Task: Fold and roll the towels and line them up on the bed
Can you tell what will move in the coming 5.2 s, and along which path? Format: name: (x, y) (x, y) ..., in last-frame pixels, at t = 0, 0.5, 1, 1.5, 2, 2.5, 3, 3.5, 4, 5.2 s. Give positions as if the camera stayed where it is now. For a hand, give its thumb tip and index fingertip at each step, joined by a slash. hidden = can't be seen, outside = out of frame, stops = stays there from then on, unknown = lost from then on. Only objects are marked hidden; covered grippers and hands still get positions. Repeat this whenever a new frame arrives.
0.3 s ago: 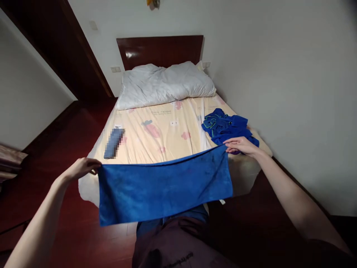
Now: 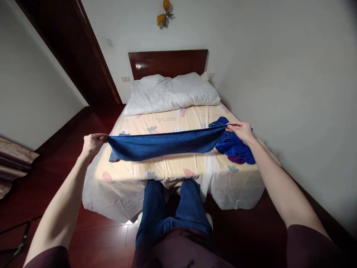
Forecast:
blue towel: (166, 144) (168, 144) (167, 155) stops
left hand: (105, 136)/(108, 136) (118, 155)/(122, 153) (125, 172)/(127, 173) (136, 156)/(135, 152) (162, 162)/(160, 155) (159, 162)/(157, 155) (149, 162)/(146, 156) (140, 163)/(135, 158) (152, 159)/(149, 154) (155, 148)/(151, 144)
right hand: (224, 125)/(227, 125) (219, 148)/(216, 147) (214, 166)/(211, 165) (203, 153)/(201, 148) (165, 160)/(167, 153) (166, 160)/(166, 153) (181, 156)/(183, 151) (201, 156)/(204, 151) (187, 155)/(188, 149) (182, 147)/(184, 141)

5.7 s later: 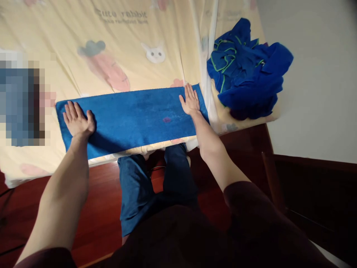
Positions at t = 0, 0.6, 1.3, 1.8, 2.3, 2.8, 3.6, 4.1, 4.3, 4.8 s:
left hand: (90, 112)/(74, 103) (80, 111)/(67, 101) (84, 153)/(71, 140) (100, 171)/(83, 160) (139, 172)/(140, 168) (149, 148)/(149, 140) (150, 145)/(148, 139) (150, 146)/(150, 140) stops
right hand: (181, 96)/(185, 84) (190, 95)/(194, 85) (201, 123)/(202, 111) (191, 145)/(193, 132) (176, 173)/(174, 165) (177, 173)/(175, 164) (143, 89)/(147, 92) (136, 95)/(143, 92) (134, 85)/(143, 86) (135, 86)/(141, 86)

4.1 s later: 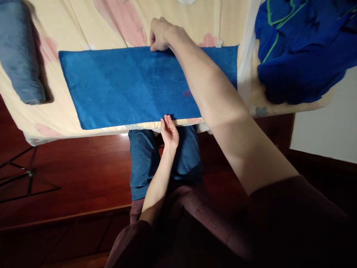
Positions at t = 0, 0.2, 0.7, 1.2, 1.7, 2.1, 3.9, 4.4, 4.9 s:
blue towel: (157, 85) (157, 79) (158, 84) (158, 72) hidden hidden (147, 83) (148, 84) (151, 92)
left hand: (162, 121)/(162, 115) (162, 120)/(162, 115) (160, 122)/(161, 117) (152, 123)/(155, 118) unknown
right hand: (152, 51)/(162, 47) (151, 35)/(163, 37) (151, 37)/(160, 36) outside/(167, 2) unknown

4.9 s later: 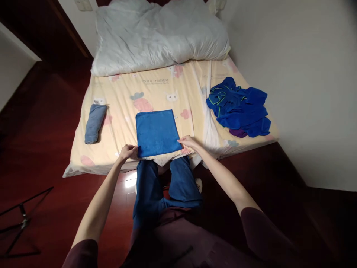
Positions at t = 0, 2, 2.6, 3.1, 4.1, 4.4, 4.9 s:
left hand: (140, 146)/(137, 151) (142, 115)/(141, 114) (148, 114)/(144, 107) (152, 118)/(148, 112) (154, 140)/(152, 131) (146, 146)/(143, 137) (141, 151)/(139, 151)
right hand: (177, 141)/(179, 143) (169, 112)/(171, 110) (162, 111)/(161, 106) (163, 116)/(164, 109) (163, 138)/(163, 130) (176, 139)/(176, 132) (180, 145)/(180, 145)

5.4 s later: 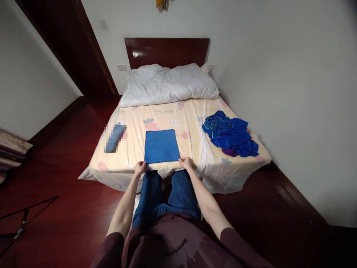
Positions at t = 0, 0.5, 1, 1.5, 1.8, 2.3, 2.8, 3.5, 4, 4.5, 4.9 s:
left hand: (145, 162)/(145, 164) (145, 163)/(145, 166) (145, 164)/(143, 168) (147, 165)/(146, 165) (147, 167)/(149, 166) (144, 171)/(149, 166) (145, 164)/(148, 162) (147, 162)/(148, 163) (146, 161)/(146, 165) stops

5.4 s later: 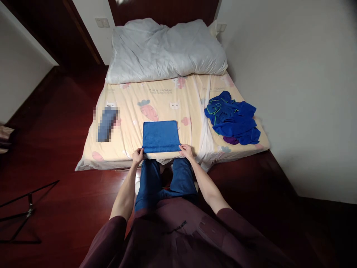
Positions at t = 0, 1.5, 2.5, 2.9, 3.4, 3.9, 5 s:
left hand: (143, 148)/(144, 151) (150, 150)/(151, 144) (143, 152)/(143, 149) (145, 150)/(143, 150) (145, 149)/(143, 150) (144, 149)/(142, 149) (155, 156)/(155, 148)
right hand: (178, 144)/(180, 148) (175, 149)/(172, 145) (182, 152)/(178, 148) (181, 147)/(182, 150) (180, 146)/(181, 149) (180, 146)/(181, 149) (173, 154)/(170, 147)

